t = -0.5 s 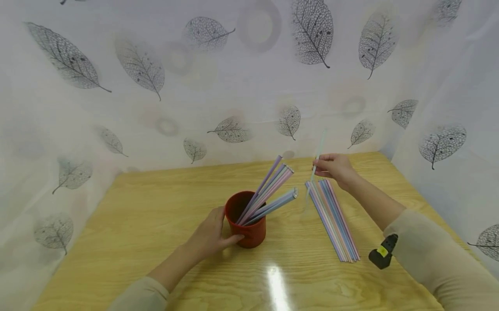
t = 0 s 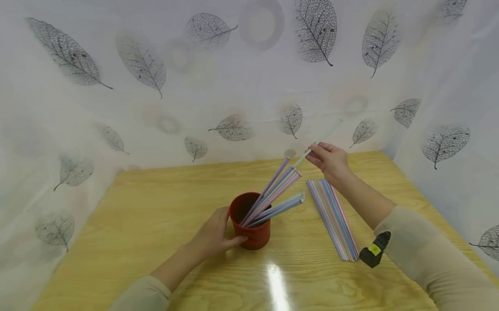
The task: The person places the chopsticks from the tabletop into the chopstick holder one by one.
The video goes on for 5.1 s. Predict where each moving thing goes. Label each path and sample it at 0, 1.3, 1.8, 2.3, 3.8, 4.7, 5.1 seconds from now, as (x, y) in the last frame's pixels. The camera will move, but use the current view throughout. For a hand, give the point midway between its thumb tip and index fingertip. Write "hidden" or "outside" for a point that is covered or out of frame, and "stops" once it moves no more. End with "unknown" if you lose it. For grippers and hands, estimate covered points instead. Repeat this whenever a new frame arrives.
pale green chopstick: (309, 151) (266, 179) (263, 188) (258, 187) stops
right hand: (312, 145) (267, 174) (261, 186) unknown

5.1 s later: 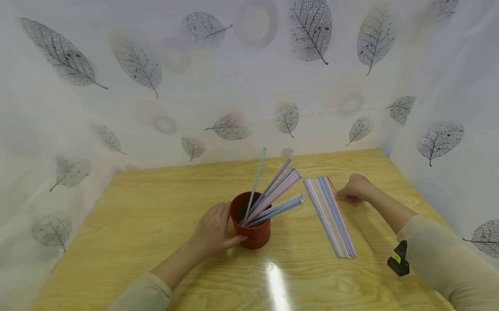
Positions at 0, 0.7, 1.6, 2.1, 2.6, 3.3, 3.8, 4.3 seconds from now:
orange chopstick: (344, 212) (348, 215) (355, 214) (325, 187) (314, 170) (301, 151) (288, 153) (279, 161)
right hand: (340, 199) (340, 206) (338, 193) (321, 177) (317, 161) (306, 144) (293, 144) (283, 151)

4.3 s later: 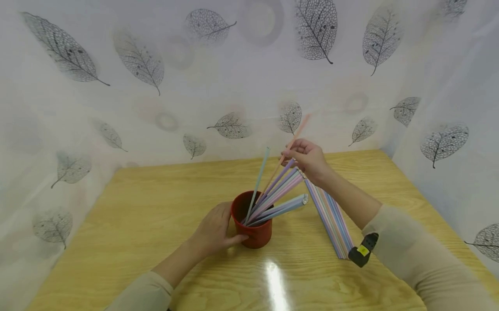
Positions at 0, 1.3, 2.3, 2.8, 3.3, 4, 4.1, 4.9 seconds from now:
orange chopstick: (281, 161) (260, 187) stops
pink chopstick: (343, 218) (343, 218) (343, 218) (343, 218) (343, 218) (342, 217) (342, 217) (340, 207)

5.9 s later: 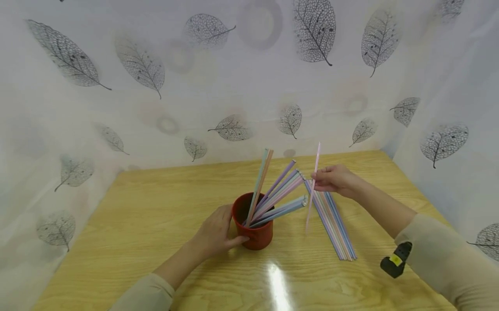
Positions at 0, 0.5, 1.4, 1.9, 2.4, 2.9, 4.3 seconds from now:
pink chopstick: (313, 187) (309, 166) (292, 162) (270, 179) (262, 188) stops
right hand: (312, 177) (313, 160) (295, 156) (271, 172) (265, 185) (274, 184) (320, 192)

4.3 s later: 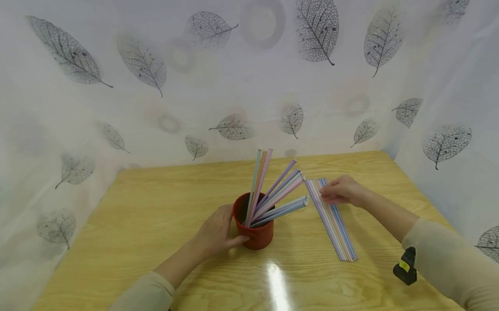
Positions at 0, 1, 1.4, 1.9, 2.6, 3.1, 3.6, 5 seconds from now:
purple chopstick: (341, 219) (341, 219) (341, 219) (344, 215) (341, 203) (328, 178) (321, 162) (271, 177)
right hand: (321, 193) (334, 208) (335, 208) (337, 206) (336, 193) (328, 171) (324, 155) (273, 169)

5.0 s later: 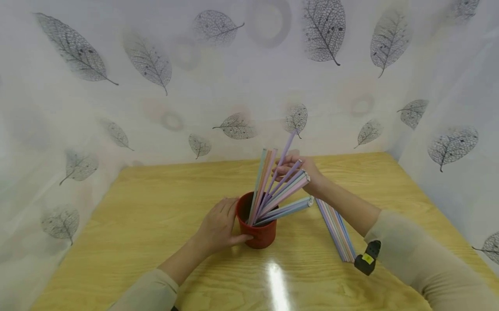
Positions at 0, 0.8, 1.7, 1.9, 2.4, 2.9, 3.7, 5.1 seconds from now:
purple chopstick: (275, 176) (266, 185) stops
right hand: (278, 168) (270, 180) (295, 183) (302, 187) (320, 192) (333, 201) (333, 209) (329, 206)

